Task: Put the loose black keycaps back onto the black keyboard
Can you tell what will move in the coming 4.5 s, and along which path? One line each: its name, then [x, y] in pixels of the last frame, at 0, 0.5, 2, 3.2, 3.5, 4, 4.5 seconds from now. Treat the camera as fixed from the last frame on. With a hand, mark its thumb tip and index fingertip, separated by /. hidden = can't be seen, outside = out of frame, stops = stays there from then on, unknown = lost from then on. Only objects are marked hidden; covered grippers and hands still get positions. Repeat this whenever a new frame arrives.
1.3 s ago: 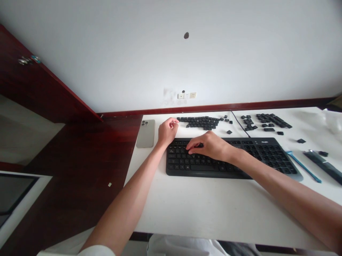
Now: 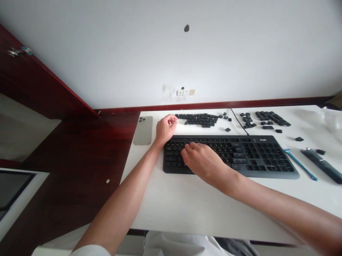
black keycap: hidden hidden [198, 140] [196, 147] [194, 150] [193, 155] hidden
right hand: [189, 156]/[189, 162] [191, 136]/[188, 137] [201, 140]/[195, 140] [200, 150]/[193, 138] [199, 154]/[192, 147] [197, 154]/[192, 156] [197, 157]/[195, 162]

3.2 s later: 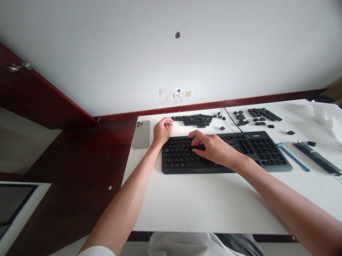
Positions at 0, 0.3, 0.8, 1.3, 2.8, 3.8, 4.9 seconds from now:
black keycap: [191, 147] [190, 150] [189, 155] hidden hidden hidden hidden
black keycap: hidden hidden hidden hidden [185, 126] [193, 155] hidden
right hand: [196, 149]/[188, 139] [195, 154]/[188, 147] [193, 154]/[188, 156] [193, 157]/[192, 162] [187, 125]/[185, 127] [195, 154]/[194, 156] [197, 161]/[197, 166]

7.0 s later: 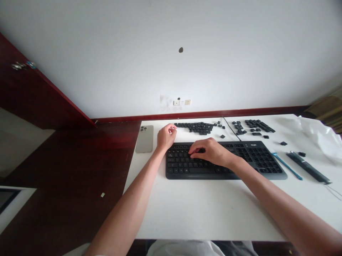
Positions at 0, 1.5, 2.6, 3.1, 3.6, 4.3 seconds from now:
black keycap: hidden hidden hidden hidden [190, 134] [203, 149]
right hand: [191, 155]/[190, 155] [194, 155]/[190, 158] [196, 156]/[193, 161] [201, 130]/[198, 130] [192, 133]/[190, 134] [206, 151]/[203, 149]

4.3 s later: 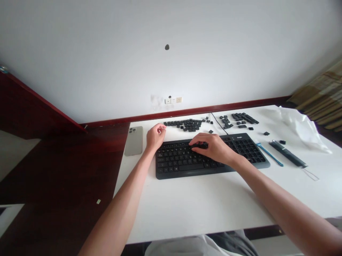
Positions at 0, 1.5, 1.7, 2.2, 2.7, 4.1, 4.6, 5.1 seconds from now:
black keycap: [191, 146] [196, 144] [196, 143] [196, 144] [195, 146] [193, 157] [192, 158] hidden
black keycap: hidden hidden hidden [182, 129] [172, 135] stops
left hand: [163, 130]/[166, 130] [170, 131]/[173, 130] [180, 131]/[182, 128] [181, 133]/[182, 130] [173, 138]/[173, 138] [174, 131]/[173, 133] [173, 128]/[171, 130] [170, 127]/[171, 130]
right hand: [194, 148]/[190, 146] [200, 144]/[195, 143] [200, 145]/[196, 143] [200, 146]/[195, 144] [199, 148]/[194, 146] [195, 157]/[191, 158] [195, 157]/[192, 161] [197, 161]/[198, 168]

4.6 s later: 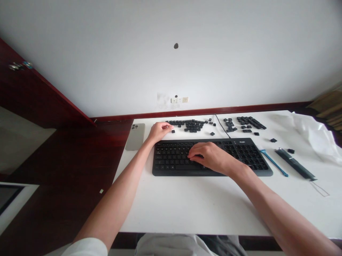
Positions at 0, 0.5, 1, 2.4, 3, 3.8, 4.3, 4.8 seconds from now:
left hand: [174, 127]/[172, 129] [171, 126]/[172, 129] [167, 123]/[170, 126] [174, 132]/[173, 132] [174, 131]/[174, 131] [174, 129]/[172, 130] stops
right hand: [192, 158]/[189, 161] [194, 161]/[194, 169] [193, 160]/[192, 166] [195, 156]/[193, 156] [196, 155]/[194, 156] [198, 162]/[198, 169] [192, 135]/[189, 134] [190, 130]/[188, 132]

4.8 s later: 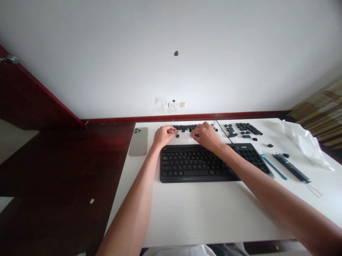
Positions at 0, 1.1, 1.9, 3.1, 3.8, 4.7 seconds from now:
black keycap: [192, 136] [188, 137] [205, 156] [206, 162] hidden hidden
right hand: [195, 135]/[192, 136] [190, 135]/[187, 136] [208, 155]/[204, 156] [210, 162]/[205, 161] [211, 168]/[204, 168] [204, 131]/[198, 132]

